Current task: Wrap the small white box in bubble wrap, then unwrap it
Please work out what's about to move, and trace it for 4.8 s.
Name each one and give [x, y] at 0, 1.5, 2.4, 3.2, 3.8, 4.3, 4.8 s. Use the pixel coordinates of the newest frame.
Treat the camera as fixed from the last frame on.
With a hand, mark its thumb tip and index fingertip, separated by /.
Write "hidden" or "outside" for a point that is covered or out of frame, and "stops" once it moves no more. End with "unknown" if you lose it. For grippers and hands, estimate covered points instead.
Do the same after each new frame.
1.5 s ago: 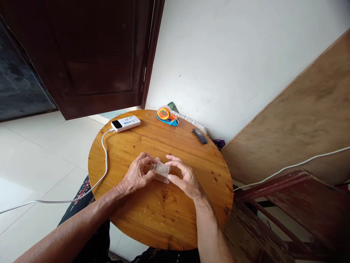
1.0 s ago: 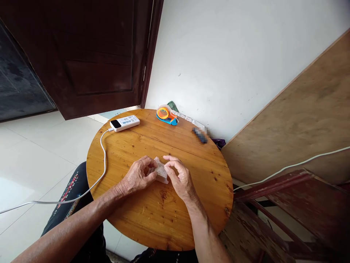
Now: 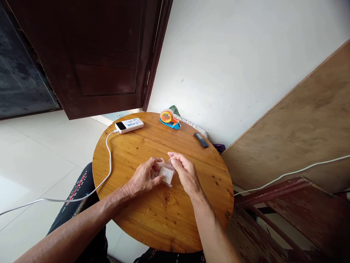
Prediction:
pinkish bubble wrap sheet: [166, 174] [165, 182] [167, 168] [164, 166] [162, 164] [164, 165] [155, 180]
left hand: [160, 177]/[162, 164] [160, 176]/[168, 157] [156, 168]/[154, 169] [152, 154]/[150, 153] [154, 147]/[156, 146] [166, 159]/[162, 164] [163, 222]/[157, 220]
right hand: [172, 159]/[170, 162] [163, 160]/[169, 165] [181, 152]/[182, 161] [183, 156]/[181, 155] [182, 156]/[178, 155] stops

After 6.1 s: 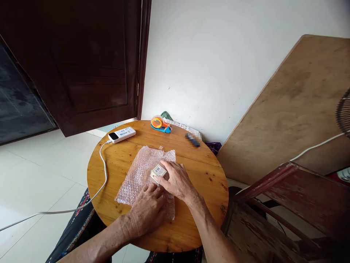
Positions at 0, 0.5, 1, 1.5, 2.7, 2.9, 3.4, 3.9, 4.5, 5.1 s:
small white box: [159, 173] [193, 172] [195, 172] [195, 172] [195, 172] [195, 172] [195, 172] [193, 172] [161, 165] [157, 173]
right hand: [157, 175]/[157, 165] [194, 173]/[195, 164] [161, 169]/[156, 163] [163, 169]/[163, 160] [167, 165]/[167, 159] [168, 166]/[167, 160] [169, 165]/[166, 159] [191, 174]/[195, 163] [159, 168]/[160, 163] [159, 182]/[157, 168]

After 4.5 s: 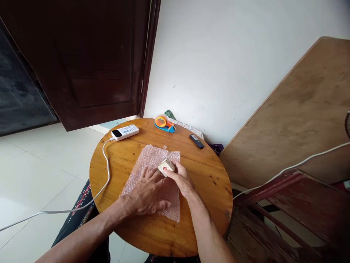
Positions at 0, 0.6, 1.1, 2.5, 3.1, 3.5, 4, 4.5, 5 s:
pinkish bubble wrap sheet: [154, 181] [154, 181] [154, 181] [165, 169] [162, 166] [162, 170] [162, 170] [160, 169] [158, 168]
small white box: [166, 167] [161, 174] [160, 176] [162, 176] [162, 176] [162, 176] [162, 176] [162, 176] hidden
left hand: [168, 203]/[170, 177] [152, 200]/[153, 172] [154, 200]/[153, 171] [153, 170]/[155, 174] [155, 171]/[156, 169] [154, 173]/[155, 174] [153, 173]/[155, 174] [155, 172]/[159, 171] [142, 163]/[140, 162]
right hand: [163, 169]/[164, 164] [163, 184]/[161, 169] [162, 184]/[160, 172] [176, 171]/[167, 165] [168, 172]/[171, 175] [167, 175]/[171, 179] [167, 176]/[170, 177] [170, 172]/[165, 172] [156, 187]/[152, 179]

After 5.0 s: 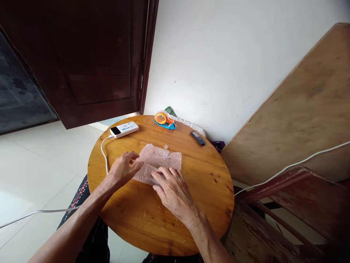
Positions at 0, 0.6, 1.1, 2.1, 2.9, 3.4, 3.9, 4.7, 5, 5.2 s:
pinkish bubble wrap sheet: [157, 167] [158, 165] [163, 164] [167, 170] [165, 168] [164, 168] [164, 169] [160, 166] [160, 168] [159, 165]
left hand: [142, 161]/[140, 159] [138, 169]/[139, 168] [154, 170]/[153, 168] [158, 177]/[159, 173] [160, 178]/[158, 177] [160, 178]/[159, 177] [161, 178]/[159, 176] [162, 178]/[162, 175] [157, 181]/[161, 163] [160, 177]/[160, 162]
right hand: [156, 185]/[152, 178] [152, 180]/[153, 178] [156, 183]/[154, 174] [170, 176]/[181, 164] [170, 174]/[176, 163] [168, 170]/[174, 162] [167, 175]/[170, 167] [163, 168]/[168, 163] [164, 177]/[164, 162] [164, 180]/[161, 162]

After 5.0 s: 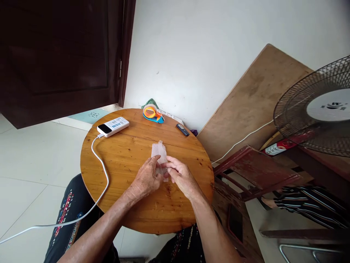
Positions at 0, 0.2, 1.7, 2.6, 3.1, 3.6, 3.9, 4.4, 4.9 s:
pinkish bubble wrap sheet: [160, 162] [159, 160] [160, 161] [160, 161] [163, 159] [163, 167] [163, 173] stops
left hand: [159, 174]/[160, 157] [162, 170]/[158, 156] [164, 173]/[163, 161] [160, 173]/[162, 169] [159, 173]/[162, 168] [158, 172]/[159, 166] [159, 172]/[155, 154] [159, 176]/[161, 167] [164, 178]/[163, 162]
right hand: [167, 169]/[163, 156] [167, 173]/[161, 157] [167, 170]/[158, 169] [170, 159]/[168, 156] [162, 156]/[162, 156] [166, 167]/[161, 167] [168, 176]/[161, 170] [166, 173]/[162, 169] [165, 167]/[166, 175]

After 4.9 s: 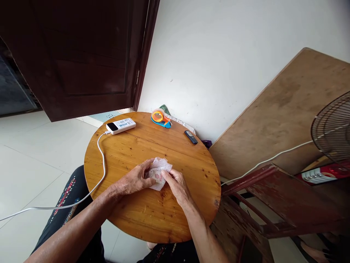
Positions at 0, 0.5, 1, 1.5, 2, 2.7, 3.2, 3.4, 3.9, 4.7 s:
left hand: [158, 181]/[161, 165] [159, 180]/[161, 162] [161, 183]/[164, 162] [162, 184]/[166, 162] [162, 184]/[167, 163] [162, 175]/[163, 164] [155, 166]/[153, 154] [155, 166]/[154, 154] [156, 164]/[155, 157] [157, 174]/[158, 165]
right hand: [162, 170]/[162, 178] [167, 169]/[165, 166] [164, 175]/[161, 170] [161, 177]/[159, 175] [168, 176]/[167, 171] [162, 170]/[160, 171] [162, 161]/[159, 163] stops

